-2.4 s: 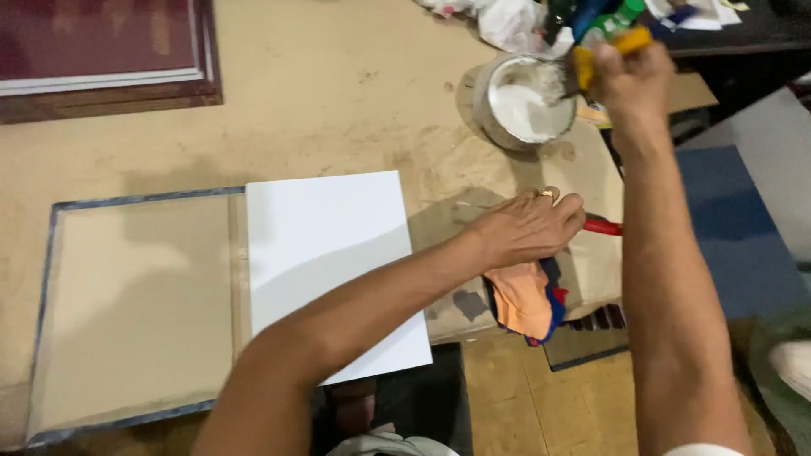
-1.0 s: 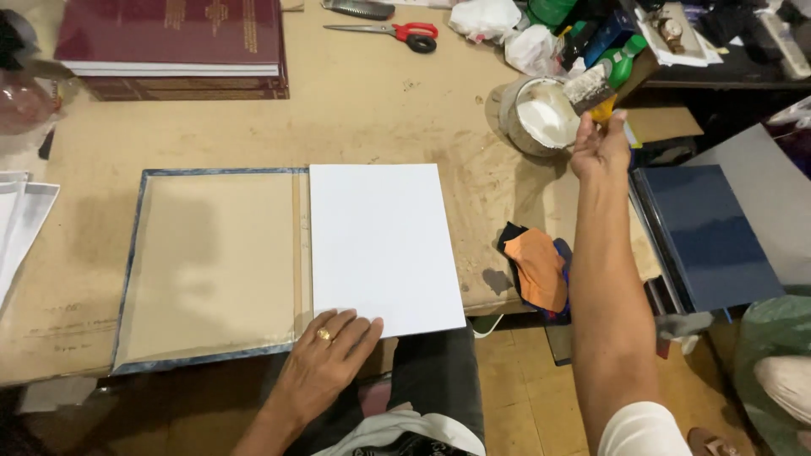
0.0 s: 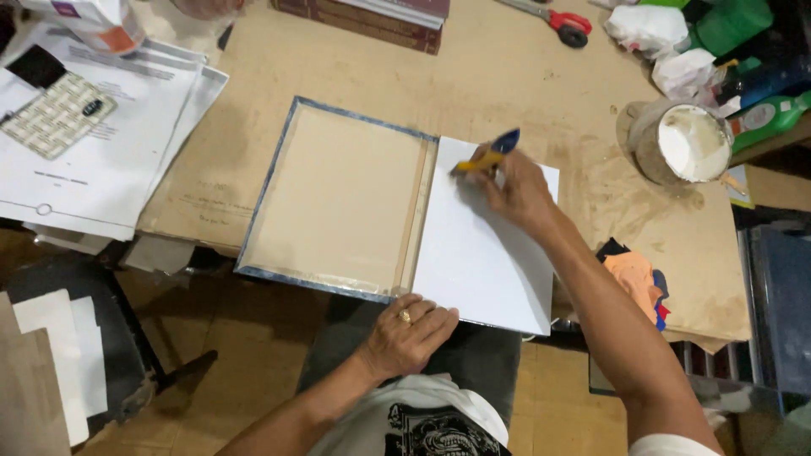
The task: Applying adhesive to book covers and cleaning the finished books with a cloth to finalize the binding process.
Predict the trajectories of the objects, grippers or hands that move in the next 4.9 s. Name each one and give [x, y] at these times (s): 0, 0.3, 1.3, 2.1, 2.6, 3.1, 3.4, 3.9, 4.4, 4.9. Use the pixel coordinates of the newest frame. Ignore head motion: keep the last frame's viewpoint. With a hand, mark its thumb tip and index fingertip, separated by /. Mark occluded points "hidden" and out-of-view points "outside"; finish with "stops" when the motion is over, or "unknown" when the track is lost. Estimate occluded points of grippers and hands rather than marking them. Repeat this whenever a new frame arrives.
yellow and blue glue brush: [482, 160] [495, 203] [504, 138] [451, 268] [453, 242] [469, 241] [606, 154] [534, 160] [436, 318] [425, 330]
left hand: [445, 320]/[455, 313] [448, 313]/[454, 313] [459, 383]/[454, 313] [452, 309]/[456, 316] [446, 312]/[457, 310] [457, 309]/[459, 311] [456, 310]/[460, 313] [452, 310]/[456, 315] [415, 179]/[425, 173] [432, 158]/[442, 173]
right hand: [472, 175]/[468, 171] [495, 220]/[484, 209] [505, 160]/[496, 149] [459, 264]/[453, 271] [468, 245]/[465, 233] [475, 249]/[473, 250] [576, 167]/[577, 163] [520, 166]/[522, 155] [443, 297]/[435, 283] [436, 320]/[421, 317]

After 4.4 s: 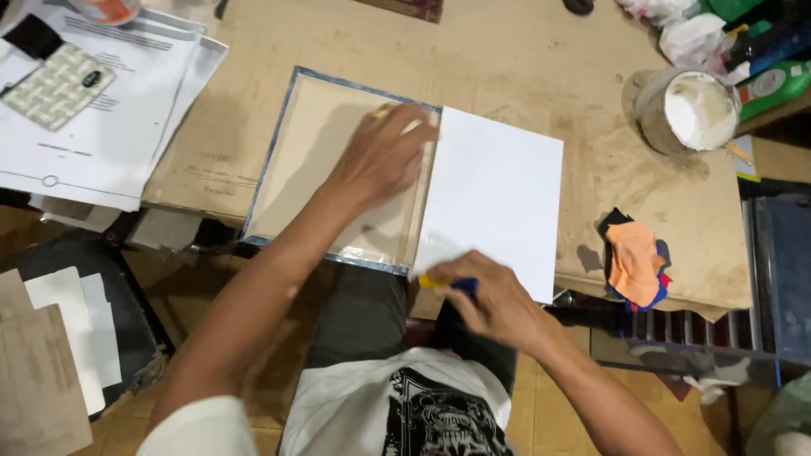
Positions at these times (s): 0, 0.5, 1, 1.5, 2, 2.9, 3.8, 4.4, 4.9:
yellow and blue glue brush: [441, 282] [430, 292] [424, 296] [473, 291] [446, 288] [466, 222] [504, 259] [534, 260] [524, 220]
left hand: [418, 144]/[429, 138] [435, 126]/[445, 142] [435, 128]/[447, 140] [433, 127]/[447, 138] [436, 127]/[447, 138] [436, 126]/[446, 138] [434, 129]/[446, 141] [432, 129]/[449, 139] [426, 133]/[449, 138]
right hand: [448, 262]/[439, 248] [441, 282]/[426, 279] [449, 282]/[432, 290] [472, 286]/[459, 283] [452, 277]/[444, 288] [459, 237]/[436, 246] [494, 258]/[485, 262] [522, 256]/[509, 269] [524, 222]/[511, 225]

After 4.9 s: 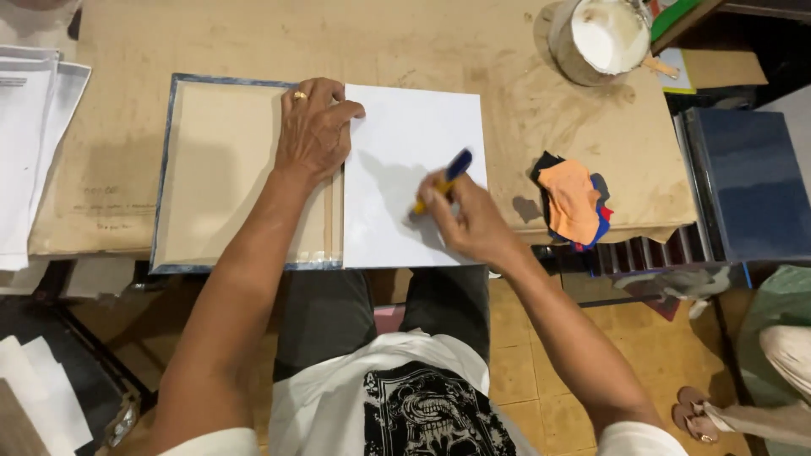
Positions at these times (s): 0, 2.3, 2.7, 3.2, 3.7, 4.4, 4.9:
yellow and blue glue brush: [438, 189] [500, 70] [413, 107] [365, 53] [506, 168] [638, 3] [680, 35]
left hand: [331, 119]/[356, 119] [373, 284]/[371, 263] [372, 283]/[370, 260] [376, 284]/[368, 257] [281, 171]/[282, 147] [290, 174]/[289, 164] [291, 172]/[289, 160]
right hand: [436, 192]/[428, 197] [481, 86]/[485, 89] [422, 115]/[423, 139] [387, 98]/[364, 76] [506, 207]/[506, 186] [618, 12]/[636, 18] [653, 40]/[672, 62]

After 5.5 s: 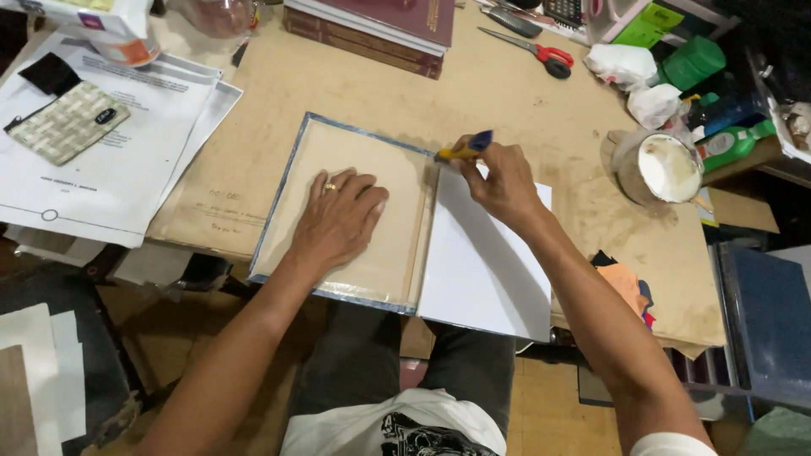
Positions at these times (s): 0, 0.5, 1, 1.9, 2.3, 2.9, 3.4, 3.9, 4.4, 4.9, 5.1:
yellow and blue glue brush: [461, 151] [440, 196] [422, 329] [418, 328] [495, 222] [441, 277] [430, 189] [627, 263] [657, 209] [439, 147] [431, 219]
left hand: [377, 208]/[382, 199] [371, 185]/[377, 183] [367, 172]/[378, 168] [378, 155]/[383, 152] [348, 206]/[364, 195] [349, 190]/[365, 181] [349, 188]/[365, 178] [359, 208]/[369, 188] [419, 241]/[418, 214] [362, 200]/[356, 180] [362, 197]/[356, 181]
right hand: [460, 170]/[456, 162] [431, 208]/[437, 207] [441, 324]/[420, 319] [460, 330]/[422, 318] [485, 237]/[486, 215] [434, 284]/[439, 272] [441, 203]/[442, 194] [611, 275]/[626, 267] [654, 204]/[647, 208] [445, 158]/[443, 147] [441, 228]/[429, 219]

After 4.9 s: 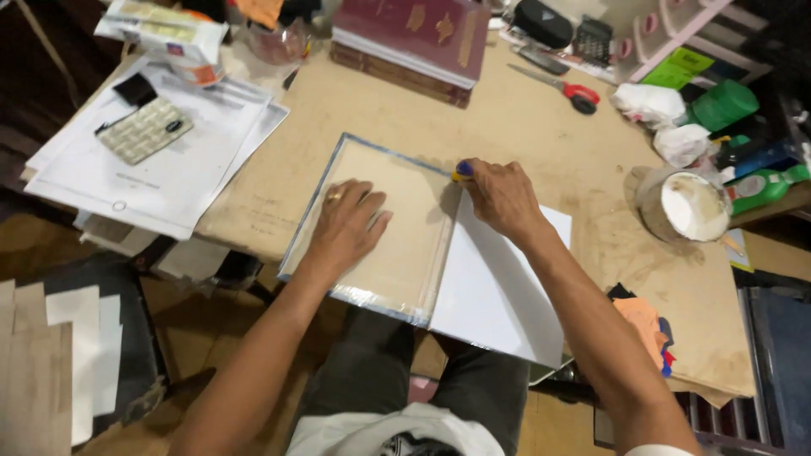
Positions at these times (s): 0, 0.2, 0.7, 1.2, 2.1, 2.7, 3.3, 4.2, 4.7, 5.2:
yellow and blue glue brush: [461, 174] [447, 239] [692, 287] [709, 275] stops
dark blue hardcover book: [442, 253] [443, 254] [441, 256] [441, 256] [441, 256] [441, 256] [448, 258] [456, 257] [467, 255] [594, 265]
left hand: [386, 217]/[382, 198] [386, 214]/[382, 199] [394, 228]/[392, 190] [480, 264]/[480, 225] [338, 213]/[297, 183] [356, 198]/[314, 174] [367, 181]/[354, 187] [391, 184]/[365, 153] [419, 170]/[377, 154] [543, 267]/[550, 210]
right hand: [466, 184]/[465, 173] [457, 248]/[446, 239] [678, 284]/[678, 287] [641, 280]/[623, 261] [696, 363]/[690, 367] [597, 301]/[561, 320] [587, 300]/[560, 306] [569, 314]/[557, 313] [586, 312]/[559, 284] [601, 341]/[609, 289]

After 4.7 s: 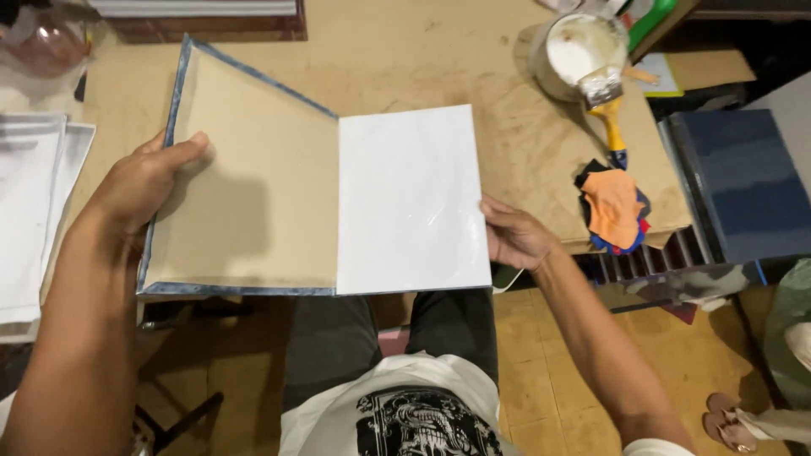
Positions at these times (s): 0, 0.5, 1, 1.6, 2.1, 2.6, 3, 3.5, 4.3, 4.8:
dark blue hardcover book: [337, 204] [407, 172] [376, 206] [352, 187] [339, 183] [289, 146] [274, 125] [271, 105] [336, 240] [399, 370]
left hand: [206, 140]/[176, 138] [321, 204]/[308, 134] [353, 299]/[330, 213] [358, 310]/[331, 223] [349, 308]/[317, 220] [277, 151]/[242, 73] [262, 148]/[227, 74] [263, 143]/[224, 76] [284, 290]/[266, 217] [334, 409]/[356, 338]
right hand: [483, 211]/[455, 192] [447, 249]/[447, 189] [389, 312]/[395, 247] [364, 323]/[375, 260] [360, 319]/[368, 265] [315, 231]/[307, 163] [308, 222]/[301, 159] [306, 217]/[301, 156] [464, 244]/[464, 185] [494, 314]/[483, 293]

